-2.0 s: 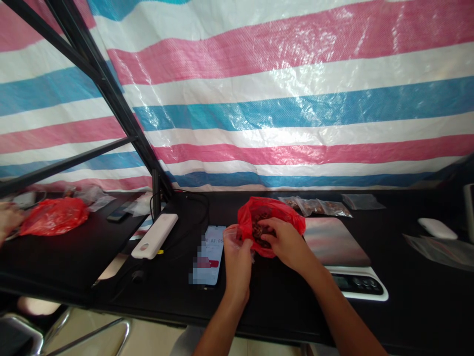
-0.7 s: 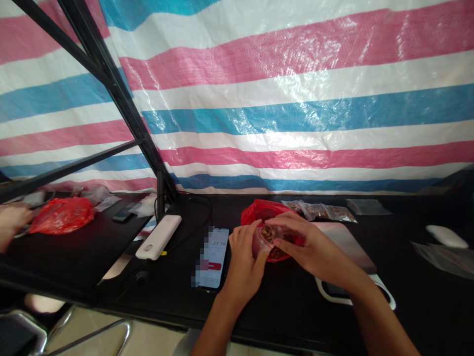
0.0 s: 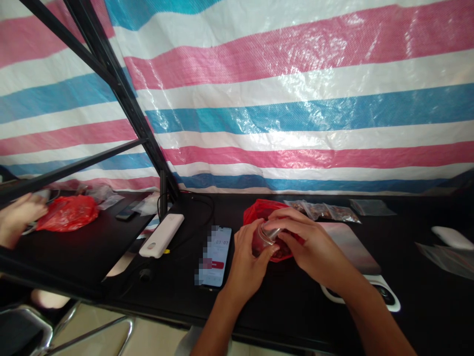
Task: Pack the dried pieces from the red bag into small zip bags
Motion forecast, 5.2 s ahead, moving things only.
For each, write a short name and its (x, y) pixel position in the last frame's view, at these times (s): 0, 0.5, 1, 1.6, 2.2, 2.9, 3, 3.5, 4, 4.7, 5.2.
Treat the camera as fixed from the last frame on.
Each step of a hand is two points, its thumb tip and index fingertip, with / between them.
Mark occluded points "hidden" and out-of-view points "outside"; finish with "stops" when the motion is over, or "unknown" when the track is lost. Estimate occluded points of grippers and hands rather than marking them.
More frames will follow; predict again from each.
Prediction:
small clear zip bag: (261, 240) (259, 247) (255, 246) (256, 247) (250, 244) (260, 240) (262, 241) (261, 241) (254, 241) (243, 239) (239, 239)
small clear scoop cup: (271, 232) (281, 230) (287, 244) (277, 243) (274, 239) (271, 231) (274, 234) (270, 233) (266, 221) (267, 230) (283, 230)
left hand: (270, 244)/(262, 221) (265, 241)/(259, 238) (262, 249)/(258, 237) (269, 249)/(261, 236) (263, 240)/(255, 231) (266, 244)/(258, 222) (265, 246)/(259, 222) (267, 245)/(258, 221) (261, 239)/(258, 228) (253, 235)/(248, 228) (251, 236)/(242, 230)
right hand: (281, 229)/(262, 231) (292, 232)/(274, 223) (301, 248)/(280, 241) (290, 248)/(274, 240) (279, 246)/(266, 238) (282, 235)/(268, 224) (281, 238)/(267, 231) (277, 233)/(263, 232) (272, 224)/(261, 216) (269, 233)/(260, 224) (290, 233)/(279, 225)

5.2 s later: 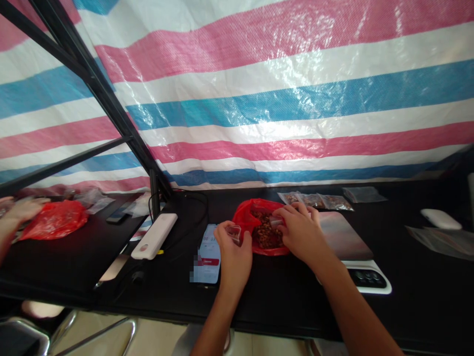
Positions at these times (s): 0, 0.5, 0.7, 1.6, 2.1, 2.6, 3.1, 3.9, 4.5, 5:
small clear zip bag: (233, 234) (237, 235) (236, 236) (240, 235) (246, 234) (246, 235) (247, 234) (245, 233) (237, 234) (254, 236)
small clear scoop cup: (277, 222) (273, 229) (269, 228) (271, 220) (258, 226) (257, 227) (258, 226) (276, 226) (268, 225) (269, 221)
left hand: (246, 231)/(236, 225) (248, 229)/(243, 226) (245, 227)/(240, 226) (252, 226)/(244, 223) (255, 232)/(247, 223) (255, 232)/(249, 225) (255, 232)/(248, 224) (251, 230)/(242, 217) (247, 228)/(238, 212) (261, 235)/(252, 217)
right hand: (284, 225)/(273, 218) (280, 232)/(270, 224) (275, 233)/(264, 224) (277, 223)/(266, 216) (263, 228)/(251, 222) (265, 229)/(251, 222) (265, 230)/(251, 222) (285, 232)/(268, 216) (272, 224)/(259, 220) (276, 224)/(265, 214)

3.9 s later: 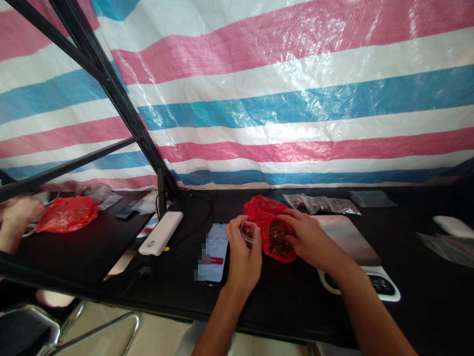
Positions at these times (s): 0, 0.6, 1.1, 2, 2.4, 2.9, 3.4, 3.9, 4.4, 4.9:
small clear zip bag: (250, 233) (242, 234) (259, 237) (258, 235) (258, 235) (258, 235) (244, 233) (244, 228) (251, 226) (334, 233)
small clear scoop cup: (280, 227) (273, 226) (273, 222) (266, 227) (266, 227) (267, 227) (270, 225) (272, 225) (274, 225) (277, 225)
left hand: (255, 230)/(246, 218) (252, 228)/(244, 212) (265, 236)/(257, 218) (265, 236)/(252, 214) (264, 237)/(252, 214) (265, 237)/(253, 214) (252, 227)/(236, 210) (252, 230)/(240, 215) (265, 234)/(253, 215) (285, 261)/(297, 260)
right hand: (289, 234)/(273, 217) (277, 226)/(264, 221) (281, 225)/(270, 215) (273, 229)/(254, 223) (272, 230)/(254, 222) (272, 228)/(254, 222) (267, 225)/(261, 218) (256, 229)/(253, 232) (258, 219)/(260, 215) (327, 215)/(319, 216)

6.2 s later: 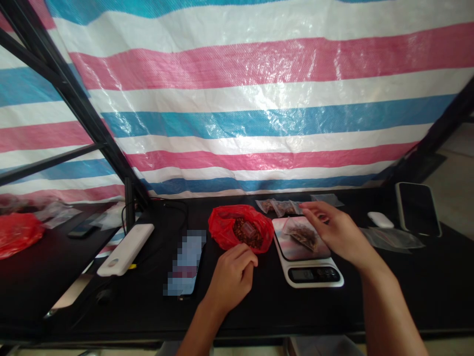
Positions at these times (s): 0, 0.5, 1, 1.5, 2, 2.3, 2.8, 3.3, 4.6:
small clear zip bag: (300, 235) (280, 223) (250, 231) (246, 234) (250, 233) (250, 232) (293, 231) (297, 233) (257, 227)
left hand: (247, 258)/(257, 268) (233, 248)/(245, 250) (228, 249)/(240, 253) (228, 250)/(240, 254) (231, 252)/(243, 256) (230, 251)/(242, 255) (230, 251)/(241, 256) (233, 252)/(245, 257) (233, 252)/(246, 259)
right hand: (302, 213)/(298, 209) (277, 227)/(272, 218) (251, 231)/(241, 220) (247, 231)/(236, 221) (247, 230)/(242, 220) (248, 229)/(242, 219) (290, 225)/(286, 215) (302, 225)/(293, 212) (261, 225)/(256, 223)

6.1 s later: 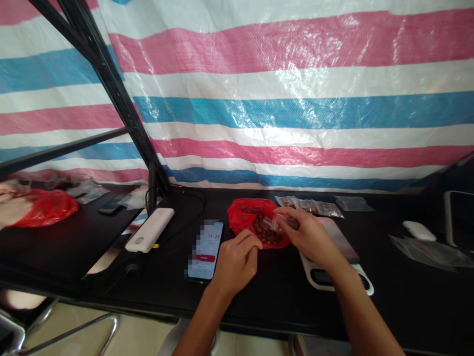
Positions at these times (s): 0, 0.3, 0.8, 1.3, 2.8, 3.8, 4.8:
small clear zip bag: (282, 222) (317, 228) (325, 234) (325, 234) (284, 222) (324, 230) (322, 226)
right hand: (280, 219)/(274, 213) (311, 220)/(306, 218) (337, 206)/(327, 203) (337, 206)/(326, 205) (283, 220)/(280, 214) (326, 215)/(319, 210) (317, 229)/(313, 218)

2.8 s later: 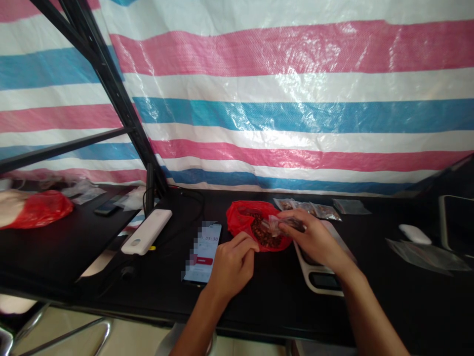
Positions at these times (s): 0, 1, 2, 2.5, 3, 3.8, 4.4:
small clear zip bag: (283, 224) (322, 233) (321, 229) (266, 219) (259, 233) (264, 234) (269, 237)
left hand: (248, 245)/(260, 254) (259, 246)/(271, 256) (258, 247)/(270, 257) (259, 229)/(256, 217) (247, 223)/(250, 225) (254, 226)/(258, 226) (261, 227)/(262, 227)
right hand: (282, 223)/(278, 217) (324, 218)/(317, 213) (316, 232)/(311, 220) (268, 225)/(269, 213) (268, 223)/(266, 225) (267, 222)/(267, 224) (266, 224)/(266, 229)

